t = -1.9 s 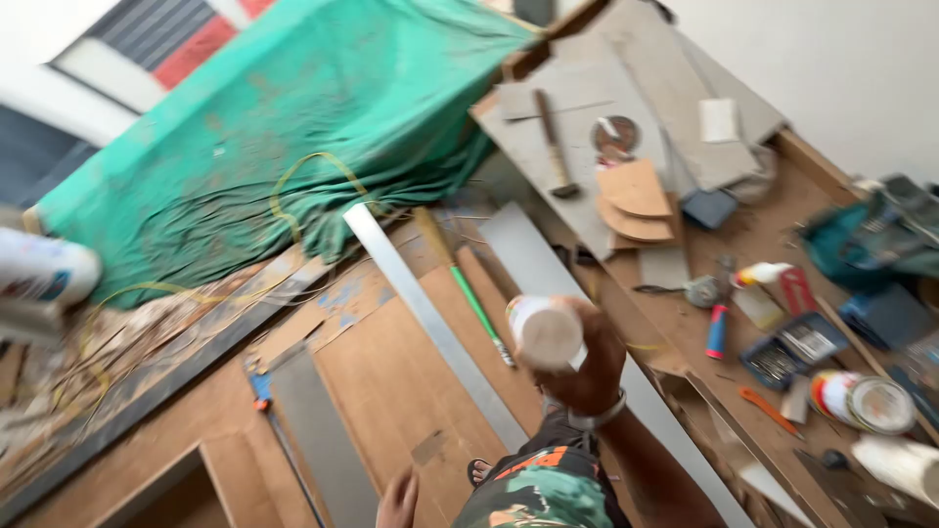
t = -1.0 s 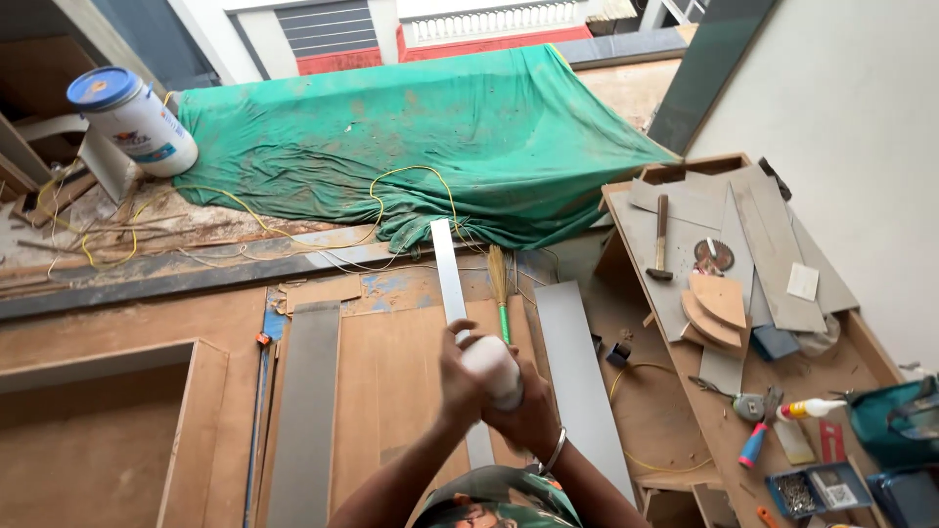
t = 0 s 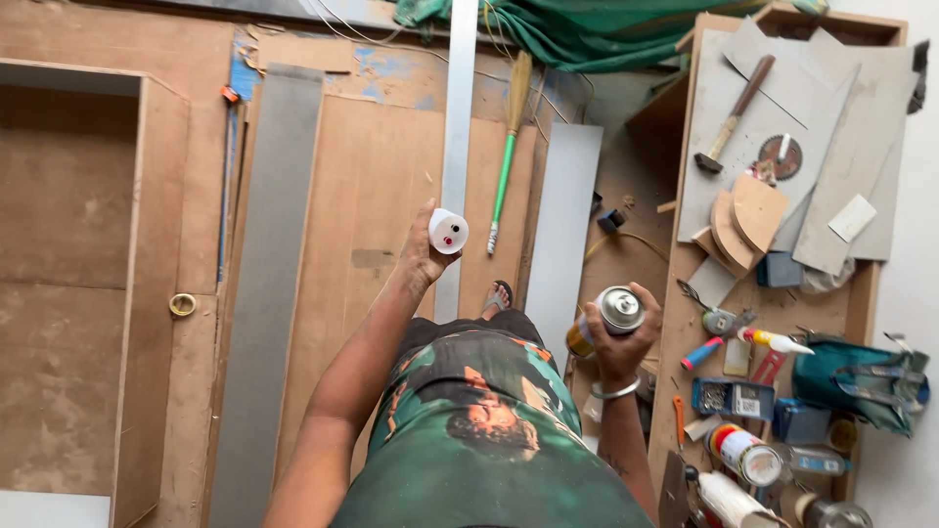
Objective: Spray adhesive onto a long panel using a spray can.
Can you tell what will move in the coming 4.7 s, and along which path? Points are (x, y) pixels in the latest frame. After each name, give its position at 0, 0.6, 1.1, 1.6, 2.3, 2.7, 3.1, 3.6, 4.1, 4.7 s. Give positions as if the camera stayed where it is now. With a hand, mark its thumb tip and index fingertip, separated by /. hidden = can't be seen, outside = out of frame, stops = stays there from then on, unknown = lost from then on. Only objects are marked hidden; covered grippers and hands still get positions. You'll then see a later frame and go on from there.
spray adhesive can: (607, 318) (596, 314) (539, 287) (334, 280) (278, 77) outside outside outside (163, 4) (163, 15)
left hand: (429, 199)/(443, 209) (364, 285)/(369, 295) (328, 346)/(338, 352) (387, 332)/(377, 258) (200, 36)/(180, 28) outside outside outside outside outside
right hand: (591, 306)/(634, 288) (579, 302)/(619, 281) (521, 284)/(561, 253) (332, 295)/(371, 240) (286, 106)/(278, 6) (260, 13)/outside (210, 20)/outside (172, 44)/outside (182, 66)/outside (196, 65)/outside

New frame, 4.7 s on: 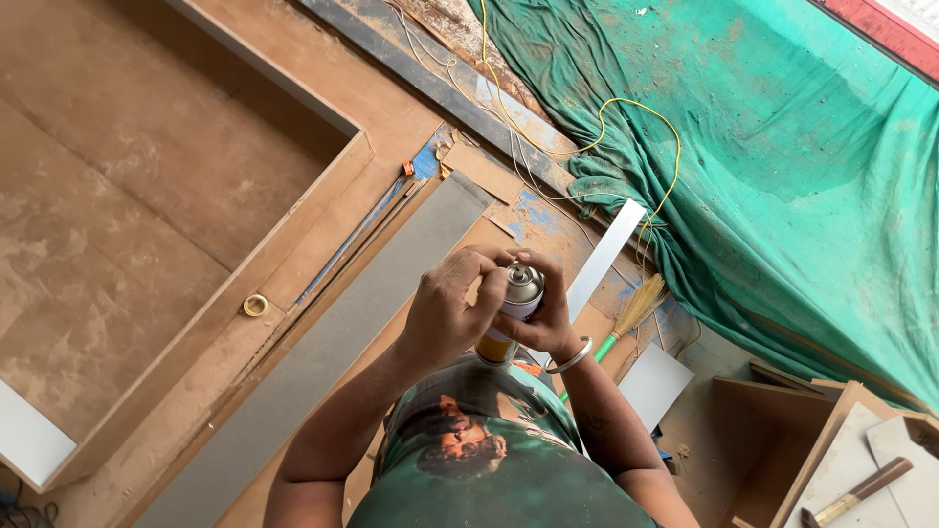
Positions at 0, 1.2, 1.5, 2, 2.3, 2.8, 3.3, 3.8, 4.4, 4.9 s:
spray adhesive can: (512, 305) (512, 294) (515, 299) (513, 304) (505, 302) (478, 290) (439, 299) (473, 257) (498, 205) (455, 251)
left hand: (500, 274)/(497, 276) (504, 271)/(494, 272) (506, 278)/(497, 279) (500, 283)/(492, 283) (485, 284)/(484, 280) (487, 356)/(478, 299) (470, 365)/(484, 313) (425, 338)/(422, 335) (399, 272)/(380, 273) (392, 278)/(379, 280)
right hand: (494, 321)/(520, 256) (479, 306)/(505, 255) (479, 306)/(511, 260) (478, 312)/(507, 265) (479, 316)/(507, 264) (471, 290)/(500, 243) (431, 304)/(446, 257) (461, 255)/(466, 223) (488, 200)/(494, 182) (453, 259)/(446, 244)

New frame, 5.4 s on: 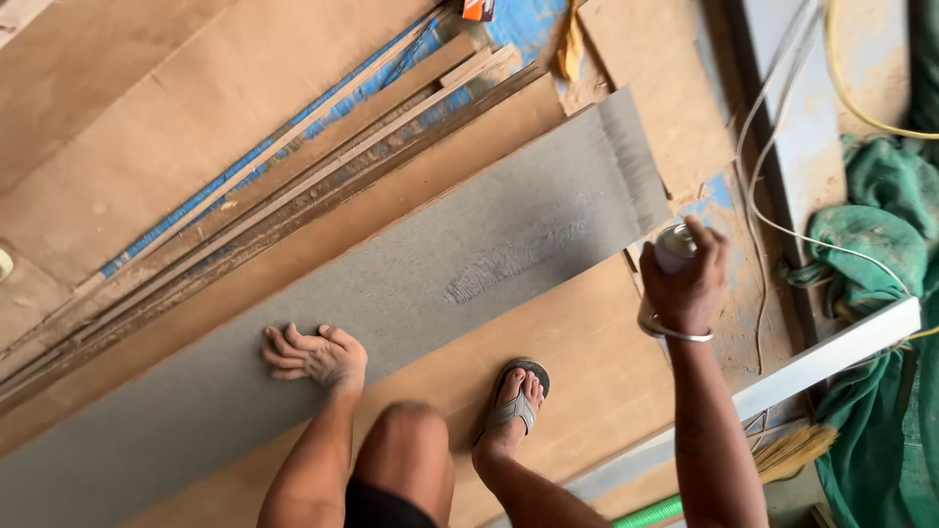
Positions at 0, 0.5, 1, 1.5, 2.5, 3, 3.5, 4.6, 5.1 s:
spray adhesive can: (668, 267) (601, 392) (611, 399) (519, 405) (644, 343) (583, 361) (679, 321) (661, 295) (639, 335)
left hand: (324, 323)/(288, 322) (328, 316)/(291, 319) (333, 307)/(307, 293) stops
right hand: (648, 244)/(693, 217) (577, 365)/(607, 346) (592, 365)/(632, 348) (495, 395)/(506, 367) (634, 301)/(669, 284) (557, 337)/(571, 312) (670, 278)/(707, 259) (645, 253)/(675, 224) (648, 292)/(705, 276)

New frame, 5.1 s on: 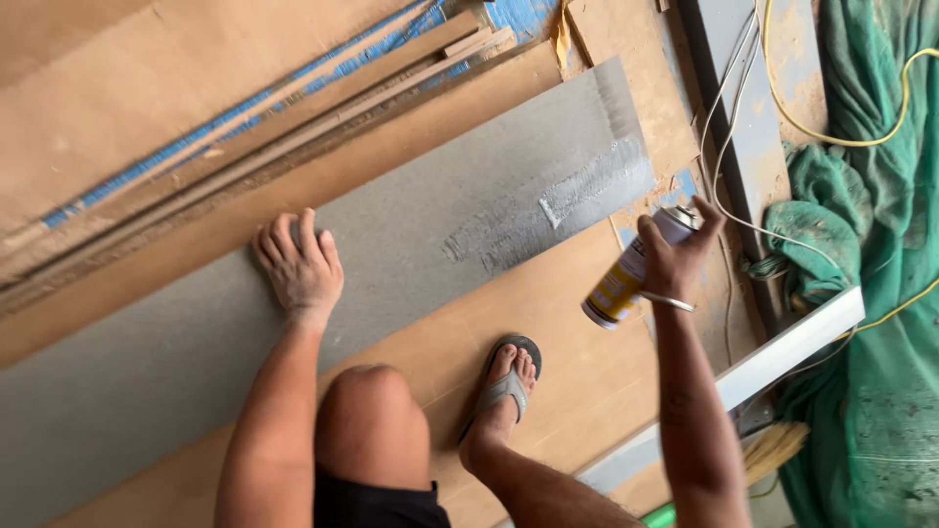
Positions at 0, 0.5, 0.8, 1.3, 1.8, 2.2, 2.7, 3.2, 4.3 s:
spray adhesive can: (637, 267) (577, 199) (571, 234) (557, 191) (540, 145) (565, 194) (573, 219) (591, 163) (399, 241)
left hand: (324, 230)/(307, 211) (312, 217)/(295, 193) (304, 228)/(289, 205) (307, 240)/(291, 216) (306, 241)/(291, 217) (307, 237)/(291, 213) (308, 234)/(292, 210) (310, 227)/(295, 204) (314, 226)/(290, 202)
right hand: (644, 222)/(696, 201) (586, 138)/(644, 121) (599, 191)/(644, 197) (582, 140)/(627, 146) (562, 90)/(612, 89) (589, 150)/(637, 153) (592, 176)/(639, 175) (583, 117)/(622, 83) (380, 251)/(372, 210)

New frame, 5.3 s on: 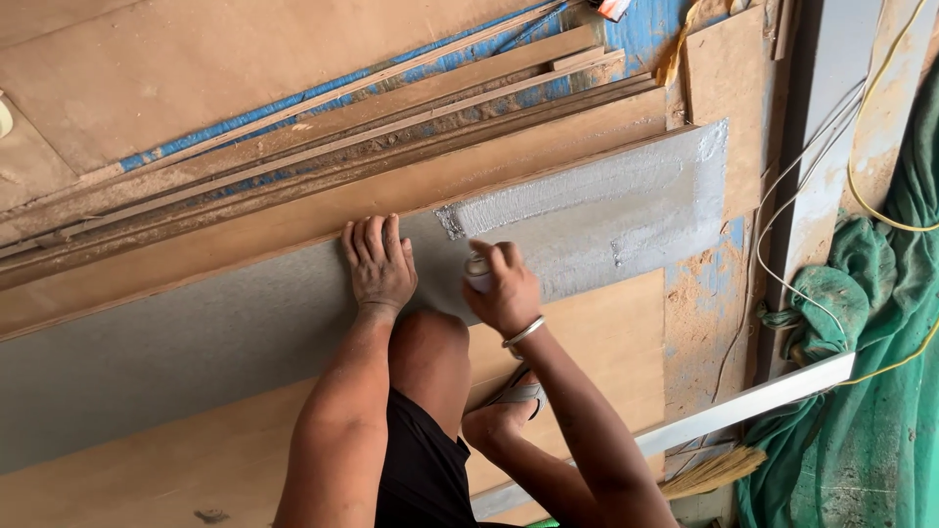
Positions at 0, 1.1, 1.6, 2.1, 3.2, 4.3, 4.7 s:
spray adhesive can: (486, 282) (595, 256) (663, 387) (645, 355) (583, 368) (506, 396) (620, 337)
left hand: (407, 241)/(390, 214) (409, 234)/(395, 208) (417, 225)/(401, 201) (370, 278)/(355, 262) (329, 288)/(319, 270) (335, 291)/(327, 270) (340, 288)/(332, 269)
right hand: (471, 276)/(476, 239) (571, 227)/(590, 195) (632, 373)/(663, 346) (638, 313)/(683, 298) (560, 332)/(587, 307) (479, 383)/(491, 348) (607, 299)/(640, 279)

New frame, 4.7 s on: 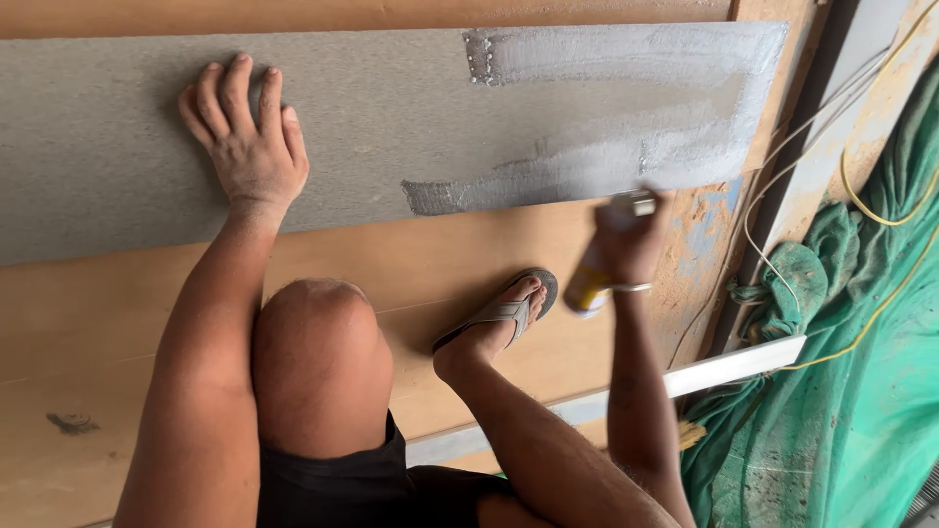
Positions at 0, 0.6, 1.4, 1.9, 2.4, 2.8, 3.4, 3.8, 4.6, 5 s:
spray adhesive can: (607, 252) (482, 252) (659, 206) (527, 209) (715, 188) (564, 218) (682, 190) (489, 233) (682, 239) (545, 248)
left hand: (279, 113)/(272, 80) (281, 115)/(271, 81) (288, 113)/(279, 80) (281, 114)/(272, 89) (282, 112)/(275, 80) (280, 112)/(272, 80) (286, 110)/(279, 77) (284, 111)/(276, 78) (175, 91)/(155, 48) unknown
right hand: (601, 206)/(643, 185) (456, 225)/(477, 187) (651, 159)/(697, 127) (495, 175)/(526, 129) (722, 135)/(781, 102) (541, 180)/(573, 139) (681, 137)/(730, 107) (462, 211)/(481, 169) (687, 190)/(736, 172) (517, 222)/(549, 172)

